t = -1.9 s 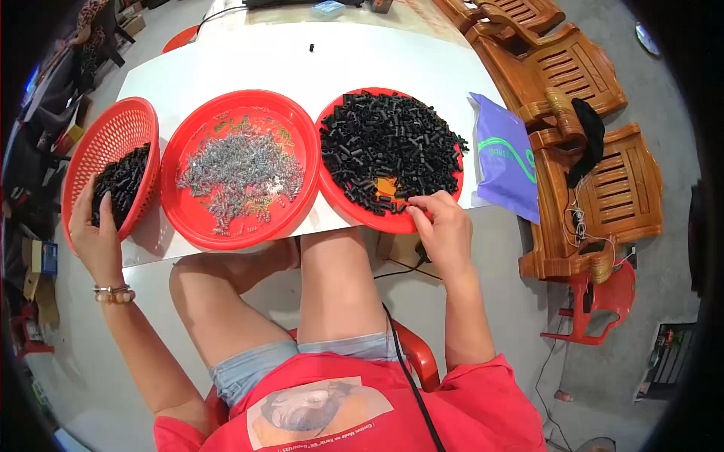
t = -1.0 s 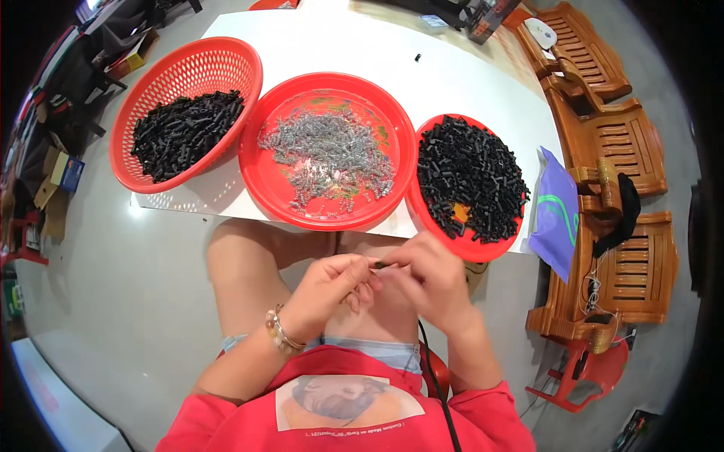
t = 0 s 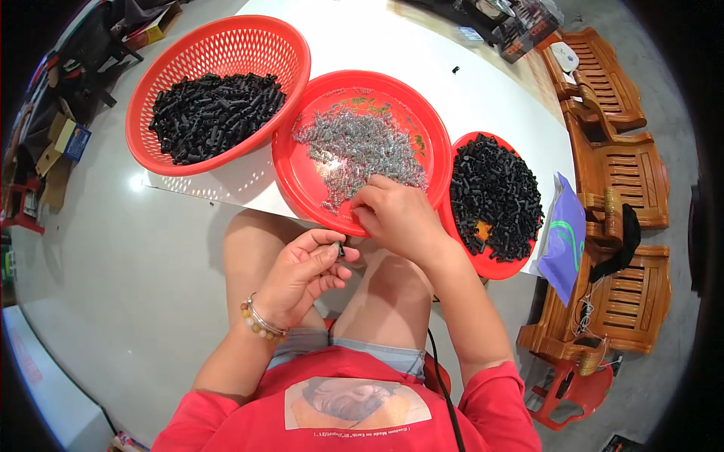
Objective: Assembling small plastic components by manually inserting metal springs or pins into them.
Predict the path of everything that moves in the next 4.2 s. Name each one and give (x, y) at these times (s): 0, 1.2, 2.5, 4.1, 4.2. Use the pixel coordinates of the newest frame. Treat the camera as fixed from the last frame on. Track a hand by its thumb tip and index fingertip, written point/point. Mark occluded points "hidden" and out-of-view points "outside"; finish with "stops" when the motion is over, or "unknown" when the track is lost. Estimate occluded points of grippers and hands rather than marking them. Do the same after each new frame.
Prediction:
small black plastic piece: (340, 250) (353, 252) (368, 264) (395, 287) (395, 287)
left hand: (331, 248)/(341, 237) (345, 253)/(354, 242) (354, 263)/(368, 254) (386, 290)/(397, 274) (387, 290)/(397, 275)
right hand: (363, 210)/(362, 206) (375, 270)/(381, 269) (494, 233)/(493, 231) (400, 310)/(409, 309) (399, 310)/(410, 309)

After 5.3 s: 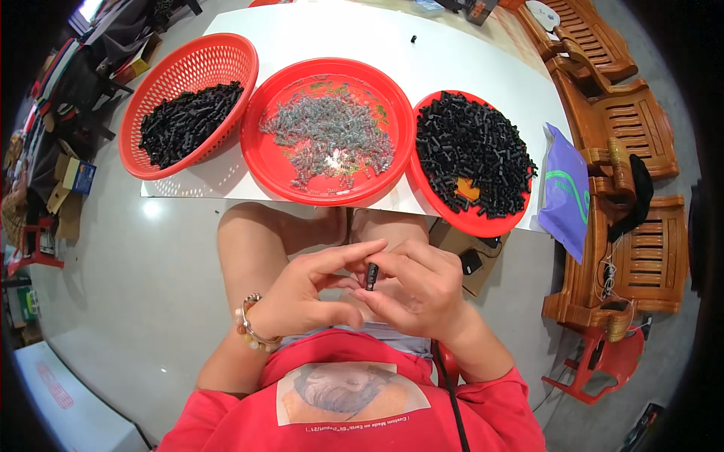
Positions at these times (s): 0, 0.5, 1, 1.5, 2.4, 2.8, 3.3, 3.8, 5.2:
small black plastic piece: hidden hidden hidden hidden (422, 225) (339, 229) (310, 220) (309, 215) (331, 229)
left hand: (368, 304)/(379, 238) (366, 322)/(376, 251) (363, 307)/(378, 242) (231, 160)/(230, 139) (360, 232)/(366, 219) (326, 228)/(335, 222) (297, 218)/(305, 211) (297, 213)/(304, 205) (315, 226)/(325, 221)
right hand: (363, 290)/(373, 261) (354, 293)/(368, 266) (358, 289)/(372, 259) (437, 219)/(441, 204) (428, 232)/(435, 221) (351, 234)/(351, 222) (331, 186)/(333, 184) (334, 186)/(335, 184) (344, 235)/(349, 225)

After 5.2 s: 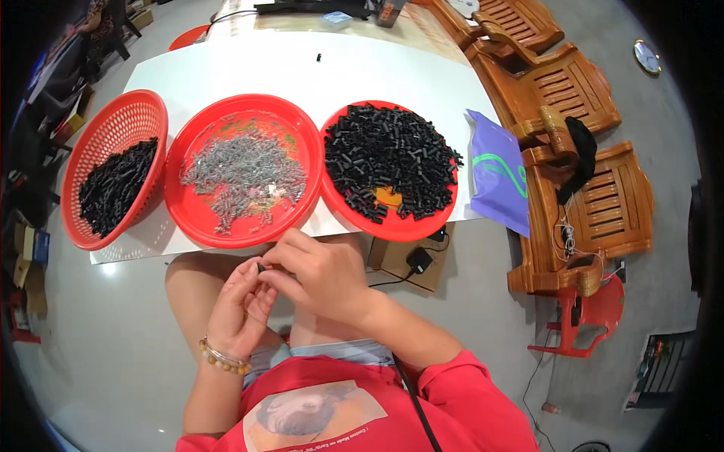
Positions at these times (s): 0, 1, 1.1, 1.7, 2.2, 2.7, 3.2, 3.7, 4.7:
small black plastic piece: (261, 267) (273, 275) (274, 276) (289, 278) (296, 285) (295, 292) (295, 297) (300, 300) (277, 286)
small black plastic piece: hidden hidden hidden (308, 288) (304, 293) (301, 302) (298, 312) (299, 314) hidden
left hand: (246, 267)/(254, 260) (260, 271)/(269, 261) (262, 273)/(271, 262) (271, 275)/(283, 264) (279, 281)/(288, 270) (283, 283)/(292, 271) (286, 293)/(290, 262) (308, 340)/(305, 272) (274, 298)/(277, 264)
right hand: (271, 271)/(273, 261) (395, 193)/(400, 190) (395, 193)/(400, 191) (309, 296)/(318, 284) (301, 300)/(311, 291) (295, 304)/(306, 296) (297, 329)/(293, 281) (298, 321)/(302, 294) (286, 313)/(283, 273)

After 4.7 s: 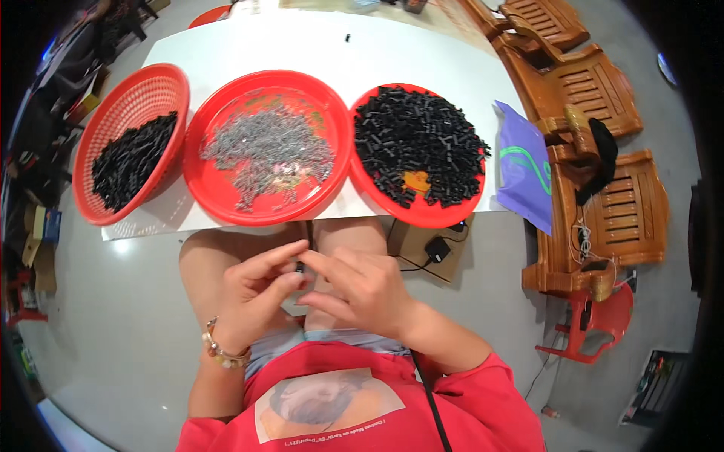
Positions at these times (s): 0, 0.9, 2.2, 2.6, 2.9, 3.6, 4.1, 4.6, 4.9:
small black plastic piece: hidden (436, 198) (261, 241) (263, 237) (263, 238) hidden hidden (264, 241) (275, 247)
left hand: (296, 279)/(301, 243) (146, 185)/(144, 168) (250, 242)/(257, 237) (252, 239)/(258, 236) (253, 239)/(258, 237) (255, 238)/(259, 234) (257, 241)/(262, 233) (251, 239)/(262, 229) (263, 245)/(273, 234)
right hand: (307, 296)/(308, 253) (433, 200)/(438, 192) (266, 202)/(270, 202) (276, 195)/(270, 199) (280, 189)/(271, 193) (265, 198)/(265, 194) (263, 194)/(265, 191) (275, 238)/(280, 232) (284, 248)/(287, 241)

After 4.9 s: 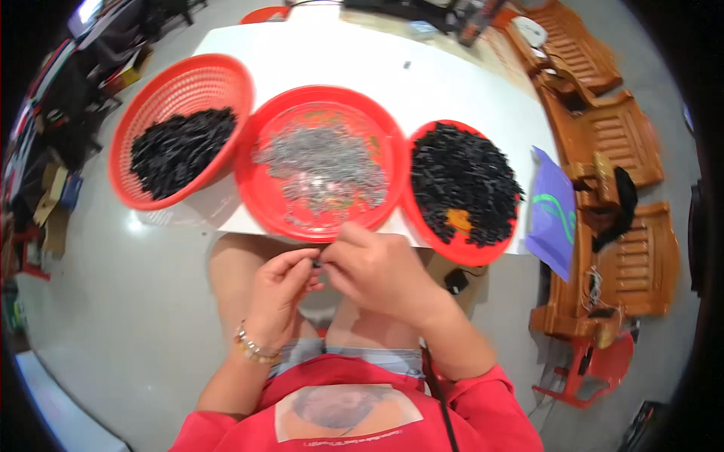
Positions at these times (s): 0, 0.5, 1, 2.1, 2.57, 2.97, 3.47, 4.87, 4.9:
small black plastic piece: (316, 263) (317, 275) (322, 276) (322, 276) (325, 279) (341, 285) (355, 290) stops
small black plastic piece: hidden hidden hidden hidden hidden (397, 308) (379, 298) (356, 310) (354, 311)
left hand: (305, 260)/(314, 250) (307, 270)/(321, 258) (313, 270)/(326, 258) (313, 270)/(326, 260) (317, 271)/(329, 264) (333, 280)/(345, 270) (343, 286)/(353, 274) (347, 294)/(357, 278) (347, 295)/(357, 277)
right hand: (330, 268)/(334, 261) (356, 278)/(361, 270) (479, 235)/(479, 232) (490, 233)/(487, 226) (462, 232)/(463, 231) (402, 298)/(400, 299) (377, 304)/(377, 290) (353, 318)/(371, 306) (353, 321)/(371, 302)

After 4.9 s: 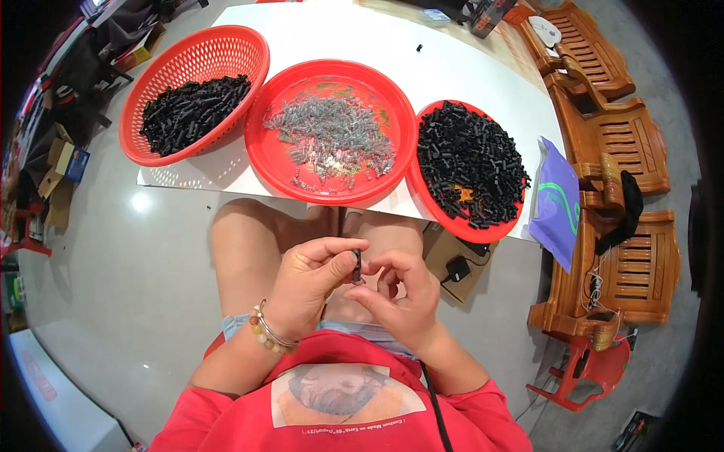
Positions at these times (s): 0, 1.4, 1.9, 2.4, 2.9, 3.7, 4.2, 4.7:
small black plastic piece: (356, 258) (369, 286) (354, 266) hidden hidden hidden hidden hidden
small black plastic piece: (356, 275) (364, 295) hidden hidden hidden hidden hidden hidden
left hand: (350, 257)/(361, 241) (361, 327)/(381, 264) (351, 282)/(362, 237) (192, 107)/(193, 83) (246, 164)/(253, 147) (315, 235)/(321, 223) (335, 247)/(342, 237) (356, 255)/(361, 248)
right hand: (354, 286)/(374, 266) (352, 295)/(366, 278) (346, 285)/(358, 254) (456, 218)/(458, 210) (470, 204)/(466, 199) (473, 217)/(471, 211) (470, 219)/(468, 214) (462, 227)/(463, 219)

